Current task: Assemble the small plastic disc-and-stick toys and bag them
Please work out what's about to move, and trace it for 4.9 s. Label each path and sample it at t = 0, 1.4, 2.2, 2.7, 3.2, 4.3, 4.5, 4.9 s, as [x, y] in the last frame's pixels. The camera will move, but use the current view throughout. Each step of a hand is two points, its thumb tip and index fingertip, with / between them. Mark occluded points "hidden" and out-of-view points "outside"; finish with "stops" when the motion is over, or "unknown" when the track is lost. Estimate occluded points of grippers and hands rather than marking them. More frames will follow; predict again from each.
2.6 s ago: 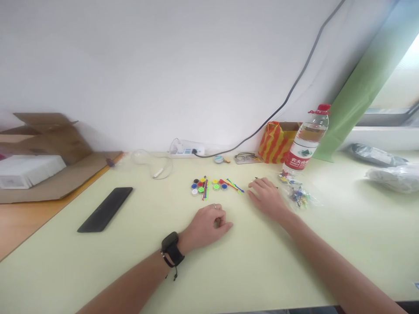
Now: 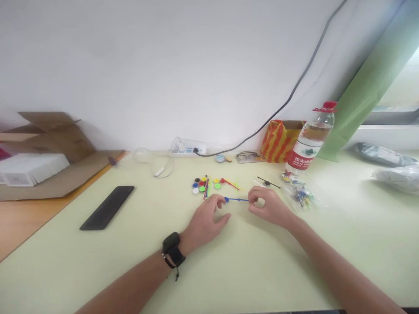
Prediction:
blue plastic disc: [227, 200] [227, 206] [229, 214] [224, 203] [228, 210] [230, 206] stops
blue plastic stick: [238, 200] [225, 207] [228, 216] [225, 206] [230, 211] [232, 207] stops
left hand: [227, 216]/[226, 206] [232, 210]/[230, 206] [234, 221]/[233, 214] [229, 209]/[224, 205] [232, 216]/[230, 212] [231, 209]/[230, 204] stops
right hand: [254, 206]/[255, 209] [240, 208]/[234, 211] [240, 208]/[232, 212] [230, 211]/[226, 197] [237, 203]/[235, 197] [241, 205]/[239, 181] [243, 202]/[246, 219] [235, 209]/[239, 209]

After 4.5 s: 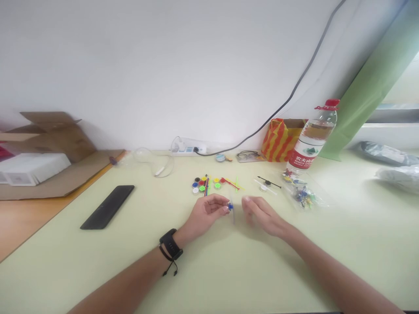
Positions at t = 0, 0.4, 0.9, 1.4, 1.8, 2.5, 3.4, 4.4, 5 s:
blue plastic disc: [230, 206] [230, 206] [229, 203] [228, 201] [230, 205] [230, 202] [229, 202] [231, 214] [263, 189]
blue plastic stick: [233, 208] [232, 207] [231, 205] [230, 202] [232, 206] [232, 205] [231, 205] [232, 215] [261, 188]
left hand: [231, 209]/[230, 204] [231, 209]/[229, 203] [229, 206]/[228, 201] [228, 204]/[226, 199] [231, 208]/[229, 203] [230, 208]/[228, 201] [229, 206]/[227, 200] [235, 218]/[234, 222] [229, 216]/[227, 220]
right hand: [243, 201]/[247, 219] [235, 209]/[239, 209] [238, 207]/[236, 186] [238, 207]/[247, 216] [236, 210]/[238, 207] [240, 204]/[245, 177] [242, 197]/[240, 212] [237, 216]/[240, 220] [260, 190]/[264, 194]

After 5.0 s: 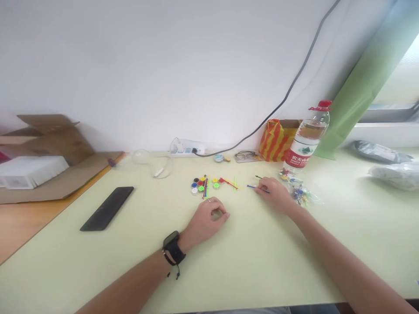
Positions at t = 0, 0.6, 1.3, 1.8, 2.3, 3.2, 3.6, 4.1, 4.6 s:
green plastic disc: [216, 186] [216, 186] [218, 186] [227, 209] [225, 211] [224, 203] [225, 203] [225, 201] [226, 195]
green plastic stick: [234, 185] [234, 185] [234, 185] [239, 193] [239, 195] [225, 203] [223, 205] [229, 199] [226, 196]
left hand: [228, 215]/[226, 218] [228, 217]/[230, 228] [227, 212]/[226, 191] [227, 213]/[233, 211] [228, 215]/[232, 211] [229, 210]/[227, 203] [228, 208]/[228, 203] [230, 206]/[230, 203] [231, 201]/[232, 199]
right hand: [258, 190]/[261, 193] [242, 217]/[246, 206] [237, 206]/[233, 194] [243, 203]/[243, 201] [253, 201]/[251, 202] [239, 206]/[242, 210] [239, 208]/[241, 210] [234, 199]/[233, 200] [231, 198]/[229, 199]

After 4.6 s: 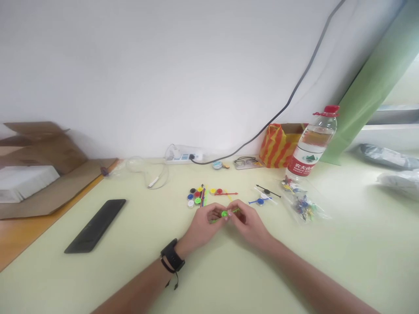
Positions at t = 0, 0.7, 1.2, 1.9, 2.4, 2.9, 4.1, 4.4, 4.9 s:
left hand: [230, 218]/[231, 215] [226, 214]/[227, 213] [225, 215]/[226, 214] [229, 214]/[228, 211] [228, 216]/[230, 211] [228, 216]/[229, 211] [224, 212]/[225, 206] stops
right hand: [230, 214]/[228, 214] [229, 212]/[229, 217] [231, 210]/[229, 215] [234, 208]/[233, 211] [237, 213]/[234, 214] [235, 214]/[233, 215] [237, 211]/[233, 191] [236, 211]/[238, 187] [233, 211]/[235, 210]

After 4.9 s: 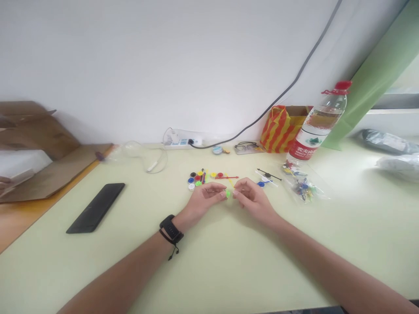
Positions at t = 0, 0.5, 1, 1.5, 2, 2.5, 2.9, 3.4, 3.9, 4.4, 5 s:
green plastic disc: [228, 193] [228, 193] [227, 193] [228, 196] [230, 195] [240, 191] [248, 188] [256, 185] stops
green plastic stick: [229, 194] [228, 198] [229, 194] [228, 198] [232, 195] [253, 179] [255, 182] [257, 185] stops
yellow plastic stick: [230, 182] [230, 182] [230, 182] [230, 182] [230, 182] [230, 182] [230, 182] [241, 221] hidden hidden [229, 203]
red plastic stick: [227, 178] [227, 178] [227, 178] [227, 178] [227, 178] [227, 178] [227, 178] [225, 185] [228, 192] [228, 191] [240, 187]
left hand: [228, 195]/[227, 190] [227, 193]/[227, 189] [226, 193]/[226, 190] [229, 194]/[228, 192] [227, 190]/[230, 193] [228, 193]/[228, 193] [228, 194]/[228, 193] [219, 196]/[223, 192] [224, 199]/[231, 193] [213, 207]/[221, 201] [221, 206]/[232, 203]
right hand: [234, 192]/[236, 192] [234, 197]/[231, 180] [234, 192]/[236, 196] [232, 196]/[231, 198] [233, 198]/[234, 199] [255, 184]/[255, 183] [236, 197]/[237, 201] [240, 205]/[228, 206] [239, 201]/[238, 206] [240, 197]/[232, 196] [243, 193]/[240, 196]

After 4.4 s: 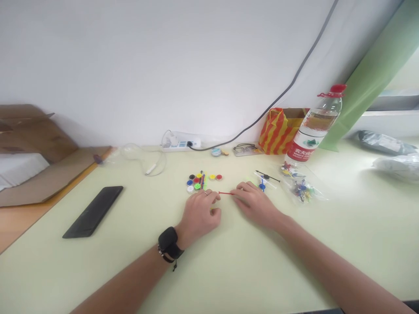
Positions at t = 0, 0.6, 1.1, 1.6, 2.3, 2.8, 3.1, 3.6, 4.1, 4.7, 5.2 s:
yellow plastic disc: [212, 177] [212, 177] [212, 177] [212, 177] [212, 177] [221, 201] [221, 199] [221, 197] [223, 194] [226, 199] [221, 191]
yellow plastic stick: hidden [228, 205] [228, 201] [222, 179] [221, 184] [233, 196] [231, 193] [232, 186] [222, 197] [229, 199] [223, 194]
red plastic stick: [227, 194] [238, 189] [239, 186] stops
left hand: [212, 210]/[220, 203] [220, 209]/[231, 206] [222, 201]/[231, 203] [228, 215]/[237, 216] [228, 214]/[238, 214] [221, 202]/[226, 189] [221, 202]/[224, 196] [228, 202]/[224, 195] [230, 202]/[226, 191] [230, 204]/[231, 197] [224, 195]/[218, 192]
right hand: [239, 199]/[231, 198] [242, 195]/[239, 198] [236, 201]/[233, 205] [239, 194]/[229, 189] [232, 199]/[224, 194] [242, 187]/[248, 202] [242, 187]/[246, 199] [244, 181]/[243, 181] [235, 194]/[232, 195] [234, 194]/[232, 192] [225, 208]/[225, 197]

